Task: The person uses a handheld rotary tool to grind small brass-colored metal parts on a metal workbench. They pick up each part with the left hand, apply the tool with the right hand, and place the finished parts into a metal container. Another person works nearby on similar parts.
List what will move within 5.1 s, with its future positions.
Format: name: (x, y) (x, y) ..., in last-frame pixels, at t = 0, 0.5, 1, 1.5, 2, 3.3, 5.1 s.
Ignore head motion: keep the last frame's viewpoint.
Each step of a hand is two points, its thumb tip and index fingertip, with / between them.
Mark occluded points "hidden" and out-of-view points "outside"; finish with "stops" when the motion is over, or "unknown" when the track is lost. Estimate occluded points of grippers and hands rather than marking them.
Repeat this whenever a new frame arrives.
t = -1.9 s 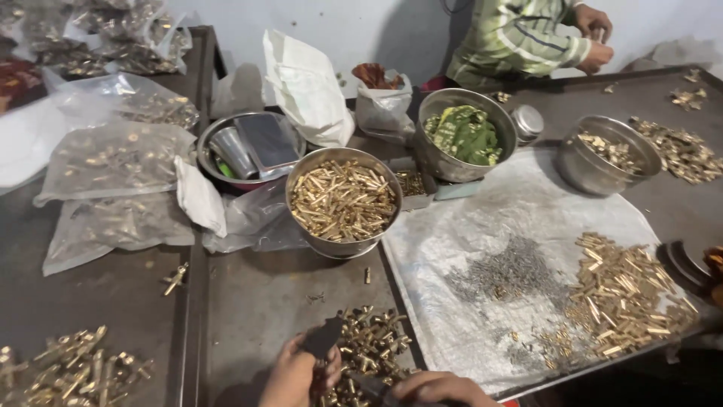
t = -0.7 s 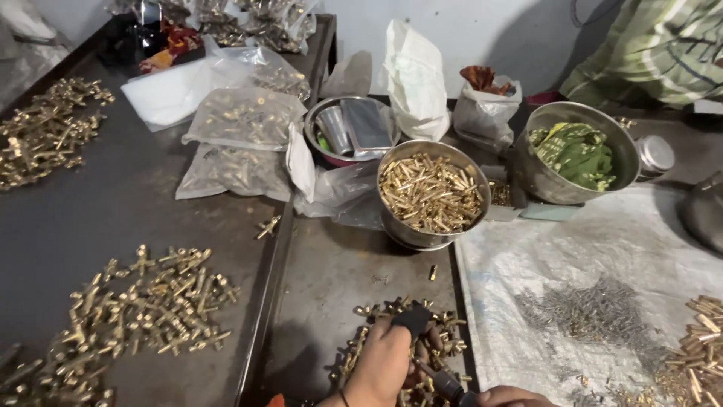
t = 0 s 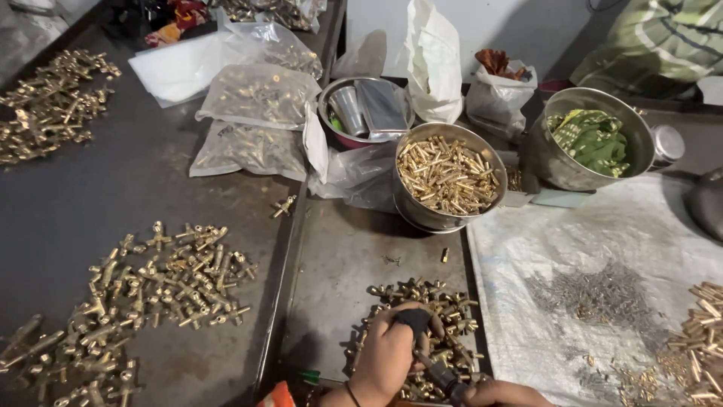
gray corded rotary tool: hidden (457, 396) outside outside (471, 398) (494, 401) hidden
left hand: (414, 318)/(437, 335) (280, 278)/(275, 269) (370, 301)/(379, 296) (389, 317)/(390, 327) (390, 295)/(412, 329) (391, 315)/(413, 331) (409, 286)/(405, 280)

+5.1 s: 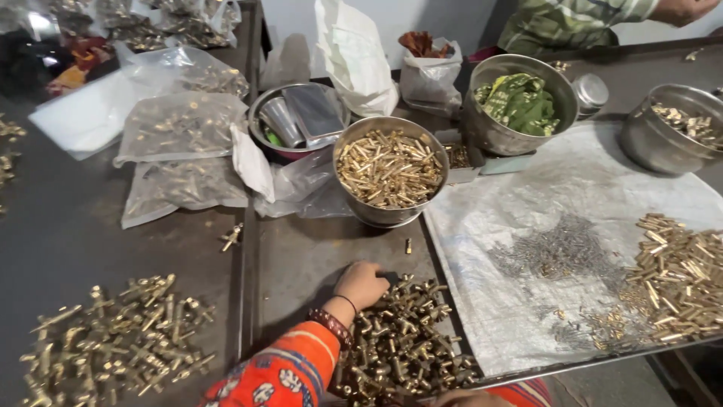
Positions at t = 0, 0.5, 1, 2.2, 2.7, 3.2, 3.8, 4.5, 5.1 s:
gray corded rotary tool: hidden hidden (480, 382) (425, 387) (422, 391) (418, 395) (451, 398) outside outside
brass valve fitting: hidden hidden (364, 329) (365, 358) (368, 359) (365, 364) hidden hidden hidden
brass valve fitting: hidden hidden hidden hidden hidden hidden hidden (347, 323) (349, 348)
left hand: (385, 282)/(380, 276) (374, 280)/(370, 272) (365, 312)/(373, 305) (366, 334)/(384, 349) (372, 332)/(391, 350) (371, 336)/(386, 352) (161, 312)/(150, 312) (324, 342)/(339, 327) (343, 339)/(364, 305)

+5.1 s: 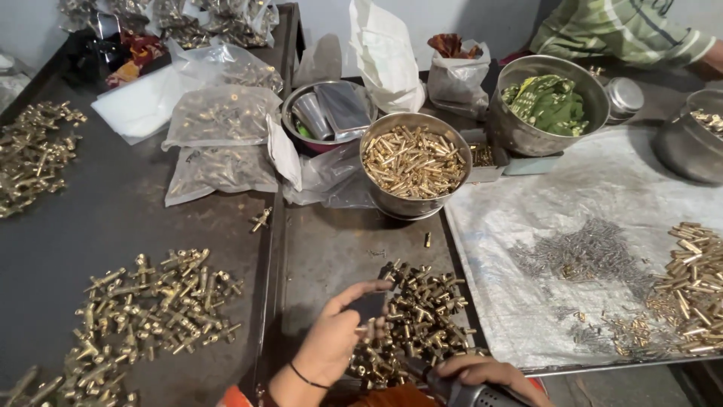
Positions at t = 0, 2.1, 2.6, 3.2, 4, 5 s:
gray corded rotary tool: (476, 396) (461, 391) (472, 397) (491, 395) (502, 385) (473, 400)
brass valve fitting: hidden hidden (351, 334) (385, 354) (383, 362) hidden
left hand: (366, 320)/(387, 289) (322, 330)/(325, 332) (339, 344)/(345, 331) (396, 326)/(408, 346) (383, 321)/(406, 339) (347, 282)/(346, 263)
right hand: (495, 395)/(465, 375) outside/(475, 390) outside/(478, 390) (545, 393)/(493, 371) (507, 405)/(490, 368) (526, 394)/(469, 380)

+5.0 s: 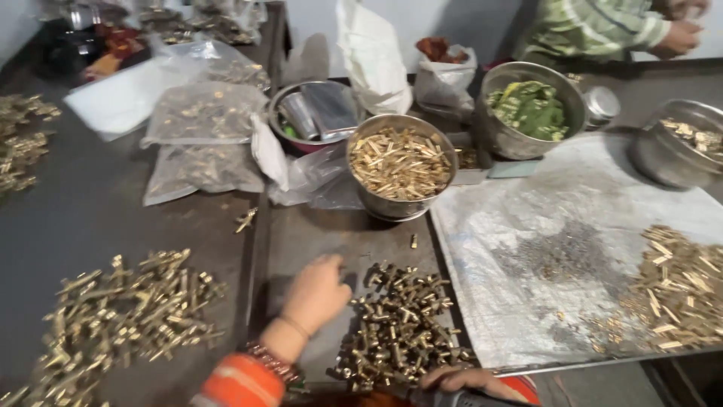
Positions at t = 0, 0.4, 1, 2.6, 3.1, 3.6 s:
gray corded rotary tool: (459, 399) outside hidden (463, 372) (547, 348) (533, 334)
brass valve fitting: hidden (348, 287) (359, 267) (355, 349) (298, 357) hidden
left hand: (335, 283)/(334, 263) (345, 283)/(355, 273) (350, 280)/(360, 265) (350, 327)/(368, 325) (300, 338)/(316, 333) (424, 315)/(438, 300)
right hand: (510, 393)/(454, 380) outside/(453, 392) outside (494, 376)/(461, 351) (551, 338)/(520, 333) (478, 316)/(444, 333)

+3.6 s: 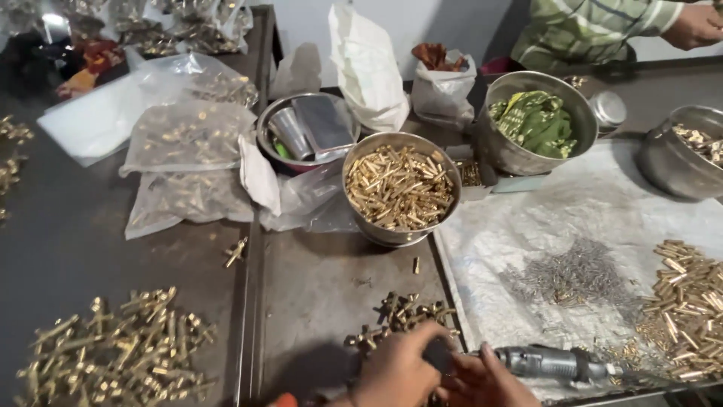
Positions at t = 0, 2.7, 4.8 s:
left hand: (430, 361)/(444, 342) (366, 362)/(377, 378) (481, 354)/(483, 348)
right hand: (484, 345)/(448, 362) (591, 338)/(595, 339) unknown

